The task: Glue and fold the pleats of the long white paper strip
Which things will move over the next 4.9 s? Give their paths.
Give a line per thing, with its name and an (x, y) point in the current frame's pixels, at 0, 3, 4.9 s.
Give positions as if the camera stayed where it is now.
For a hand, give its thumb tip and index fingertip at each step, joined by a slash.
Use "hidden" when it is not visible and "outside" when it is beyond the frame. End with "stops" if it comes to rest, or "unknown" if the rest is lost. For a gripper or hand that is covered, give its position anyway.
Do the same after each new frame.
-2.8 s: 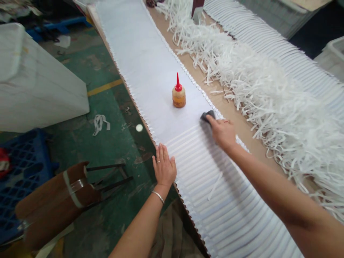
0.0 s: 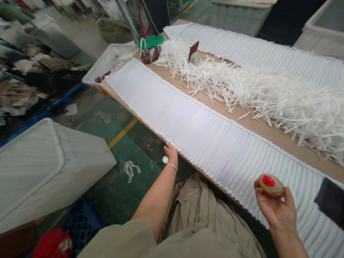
glue bottle with red nozzle: (271, 186) (287, 138) (269, 153)
right hand: (285, 187)/(272, 179) (290, 137)/(295, 135) (272, 154)/(279, 148)

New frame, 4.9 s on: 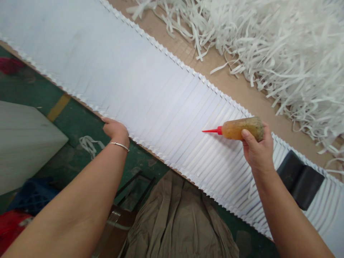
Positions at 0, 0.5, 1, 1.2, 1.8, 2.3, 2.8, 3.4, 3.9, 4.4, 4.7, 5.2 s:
glue bottle with red nozzle: (240, 130) (219, 153) (219, 167) (254, 137) (256, 97) (249, 102) (231, 126) (204, 156) (245, 127) (256, 96) (254, 93) (249, 84)
right hand: (243, 132)/(254, 122) (219, 159)/(231, 143) (210, 179)/(231, 158) (251, 143)/(273, 132) (261, 94)/(274, 91) (253, 101)/(266, 95) (233, 129)/(246, 119) (202, 163)/(215, 143) (239, 135)/(267, 117) (272, 91)/(265, 89) (267, 87)/(264, 85) (256, 81)/(265, 75)

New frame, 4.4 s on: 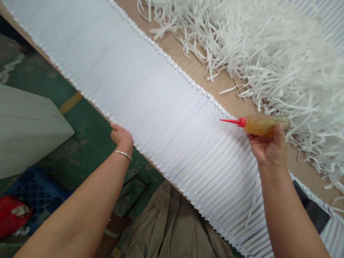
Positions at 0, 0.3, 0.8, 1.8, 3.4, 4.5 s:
glue bottle with red nozzle: (263, 125) (261, 121) (257, 112) (248, 123) (223, 174) (243, 125)
right hand: (279, 124)/(272, 119) (275, 119)/(271, 115) (264, 112)/(273, 105) (253, 123)/(263, 117) (214, 181)/(241, 166) (250, 122)/(260, 122)

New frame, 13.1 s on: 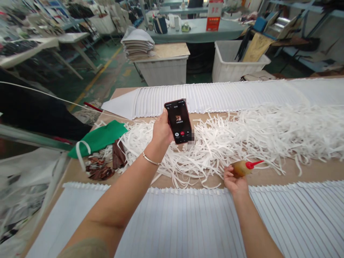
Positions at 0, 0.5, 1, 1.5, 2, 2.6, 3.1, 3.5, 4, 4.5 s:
glue bottle with red nozzle: (241, 168) (238, 169) (238, 169) (238, 169) (238, 169) (238, 169) (240, 163) (263, 169) outside outside
smartphone in dark red case: (179, 121) (180, 131) (162, 129) (154, 178) hidden hidden hidden hidden hidden hidden
left hand: (166, 105)/(174, 111) (164, 113)/(172, 119) (143, 116)/(153, 120) (102, 181)/(121, 170) (201, 216)/(209, 225) (256, 187)/(241, 169) (254, 173)/(241, 160) (284, 182)/(268, 165) outside outside
right hand: (237, 167)/(235, 167) (192, 164)/(193, 162) (183, 155)/(187, 153) (198, 196)/(186, 185) unknown

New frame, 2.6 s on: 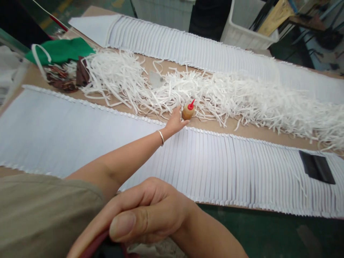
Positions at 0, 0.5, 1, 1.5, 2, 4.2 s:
glue bottle with red nozzle: (188, 112) (189, 110) (200, 111) (262, 172) (293, 177) (278, 135)
smartphone in dark red case: (105, 248) (159, 244) (163, 250) (163, 250) (163, 250) hidden
left hand: (189, 122)/(185, 109) (195, 117)/(190, 106) (207, 118)/(203, 106) (282, 188)/(268, 167) (191, 201)/(195, 202) (269, 167)/(259, 158)
right hand: (94, 219)/outside (189, 183)/(161, 204) (214, 168)/(207, 169) (274, 174)/(260, 169) (315, 182)/(300, 173) unknown

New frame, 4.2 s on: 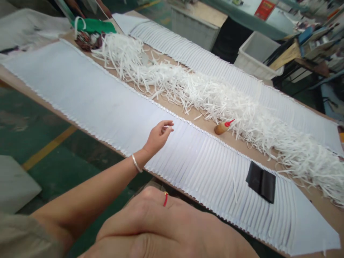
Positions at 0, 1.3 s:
left hand: (173, 128)/(174, 124) (53, 141)/(115, 143)

